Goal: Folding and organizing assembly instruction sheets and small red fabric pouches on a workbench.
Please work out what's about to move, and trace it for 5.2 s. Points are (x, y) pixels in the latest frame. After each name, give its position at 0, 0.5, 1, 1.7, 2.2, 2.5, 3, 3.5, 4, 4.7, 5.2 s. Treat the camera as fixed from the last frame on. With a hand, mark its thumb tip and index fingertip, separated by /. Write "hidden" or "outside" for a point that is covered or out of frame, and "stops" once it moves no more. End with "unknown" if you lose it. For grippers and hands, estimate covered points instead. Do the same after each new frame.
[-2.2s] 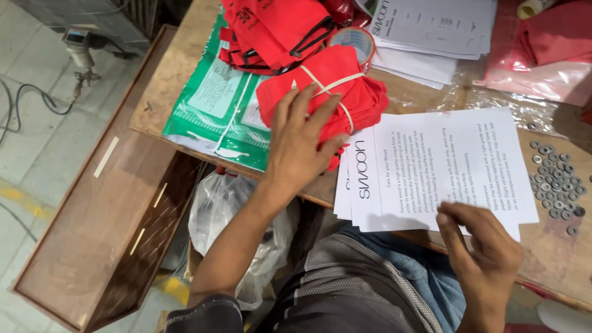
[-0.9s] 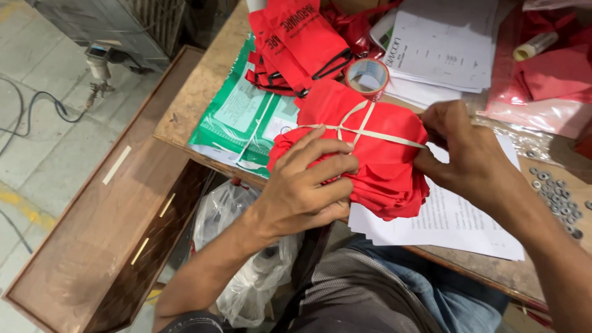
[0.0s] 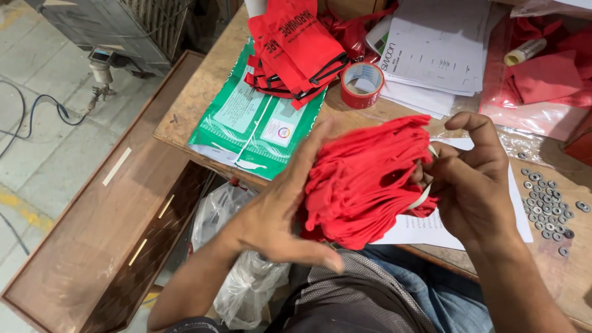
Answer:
bundle of red fabric pouches: (365, 180) (319, 147) (334, 167) (335, 157) (353, 168) (366, 181) (365, 144) (393, 110) (386, 94) (411, 139) (414, 145)
white tie band: (422, 194) (369, 183) (343, 210) (337, 203) (369, 200) (355, 234) (378, 198) (397, 158) (398, 122) (401, 196) (441, 182)
left hand: (337, 257)/(318, 125) (300, 166)/(280, 132) (309, 178)/(291, 128) (331, 168)/(301, 115) (325, 190)/(294, 128) (325, 193)/(319, 133) (355, 152)/(332, 110) (378, 108)/(353, 76) (371, 72)/(353, 47) (407, 129)/(393, 84) (407, 141)/(388, 93)
right hand: (433, 167)/(448, 127) (440, 169)/(467, 162) (432, 174)/(431, 146) (358, 246)/(338, 192) (423, 208)/(448, 179) (412, 212)/(416, 160) (376, 242)/(415, 198) (321, 204)/(336, 173) (332, 265)/(320, 246) (458, 207)/(418, 186) (478, 190)/(481, 165)

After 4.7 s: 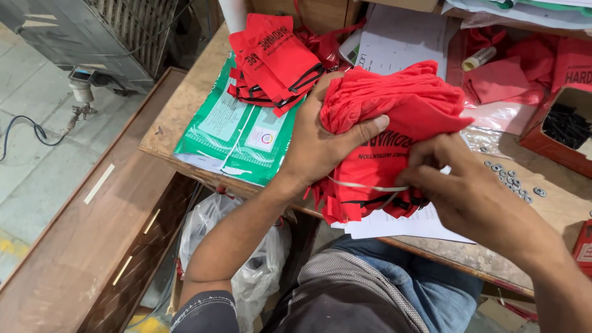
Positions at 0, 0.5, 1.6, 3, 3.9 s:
bundle of red fabric pouches: (388, 134) (391, 138) (420, 124) (569, 114) outside
white tie band: (384, 189) (419, 176) (403, 304) hidden hidden
left hand: (384, 125)/(370, 87) (385, 134)/(366, 93) (382, 139)/(366, 88) (542, 93)/(560, 74) outside
right hand: (434, 197)/(398, 179) (452, 182)/(452, 159) (413, 315)/(385, 267) unknown

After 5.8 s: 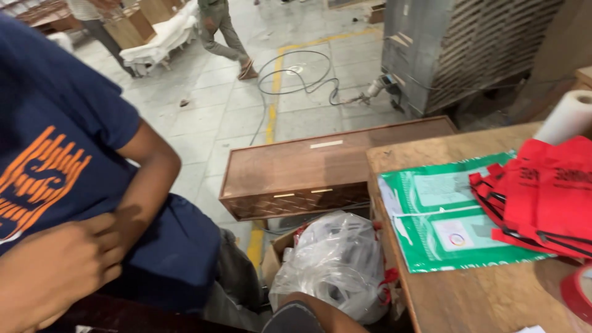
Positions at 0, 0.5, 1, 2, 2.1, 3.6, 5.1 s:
left hand: (66, 298)/(69, 286) outside outside outside outside outside outside

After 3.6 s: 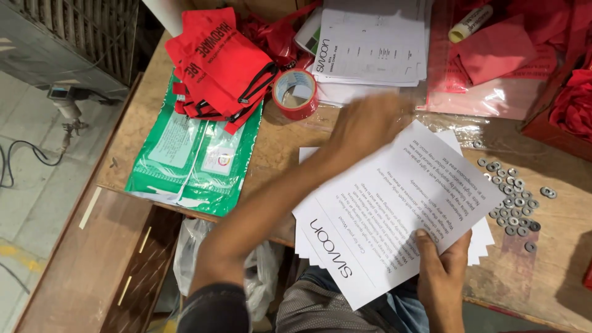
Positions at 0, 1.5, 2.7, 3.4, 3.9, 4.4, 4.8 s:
printed care instruction sheet: (398, 213) (396, 213) (406, 207) (417, 144) (361, 295) (423, 223) (407, 217)
assembly diagram sheet: (372, 42) (380, 33) (384, 63) (397, 213) (396, 207) (414, 235) (401, 242)
left hand: (406, 130)/(409, 115) (409, 74)/(413, 73) (345, 113)/(347, 103) (344, 267)/(360, 267) (316, 272)/(314, 222) (323, 227)/(313, 201) (316, 213)/(295, 184)
right hand: (422, 237)/(446, 214) (423, 240)/(444, 217) (455, 224)/(440, 213) (462, 232)/(442, 205) (463, 240)/(454, 214) (508, 231)/(513, 224) (477, 211)/(478, 186)

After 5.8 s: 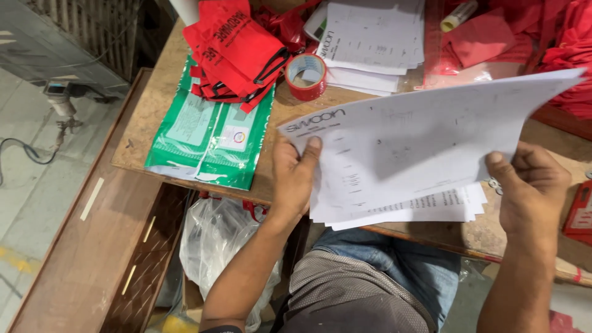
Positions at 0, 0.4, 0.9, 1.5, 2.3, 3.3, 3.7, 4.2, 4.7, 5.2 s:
printed care instruction sheet: (416, 157) (404, 153) (401, 162) (400, 159) (366, 182) (363, 188) (370, 184) (369, 193) (372, 190) (365, 195)
assembly diagram sheet: (416, 148) (403, 148) (400, 158) (400, 155) hidden hidden hidden hidden hidden hidden
left hand: (319, 141)/(311, 126) (309, 153)/(311, 139) (309, 157)/(311, 143) (311, 155)/(312, 146) (316, 160)/(316, 147) (315, 160)/(316, 151) (319, 160)/(322, 146) (361, 149)/(369, 121) (356, 148)/(369, 122) (368, 166)/(390, 153)
right hand: (493, 157)/(500, 148) (481, 157)/(486, 143) (477, 157)/(493, 143) (458, 159)/(463, 141) (388, 234)/(366, 214) (347, 189)/(348, 155) (366, 158)/(374, 134) (372, 160)/(379, 146) (429, 206)/(435, 206) (404, 207)/(419, 206)

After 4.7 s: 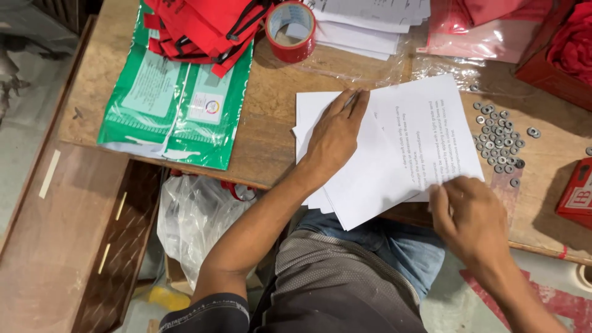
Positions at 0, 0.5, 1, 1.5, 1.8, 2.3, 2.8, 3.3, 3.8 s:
printed care instruction sheet: (363, 166) (356, 174) (409, 108) (391, 163) (375, 171) (364, 201) (363, 225) (350, 227) (348, 248)
left hand: (347, 118)/(363, 87) (360, 141)/(387, 128) (330, 124)/(329, 115) (332, 159)/(334, 133) (339, 179)/(315, 134) (325, 207)/(332, 191) (316, 221)/(325, 207) (329, 232)/(331, 208) (338, 239)/(339, 239)
right hand: (426, 188)/(431, 186) (397, 187)/(413, 185) (426, 136)/(426, 130) (420, 142)/(420, 146) (438, 148)/(443, 121) (385, 192)/(383, 185) (394, 178)/(394, 180) (372, 199)/(369, 195) (364, 212)/(359, 207)

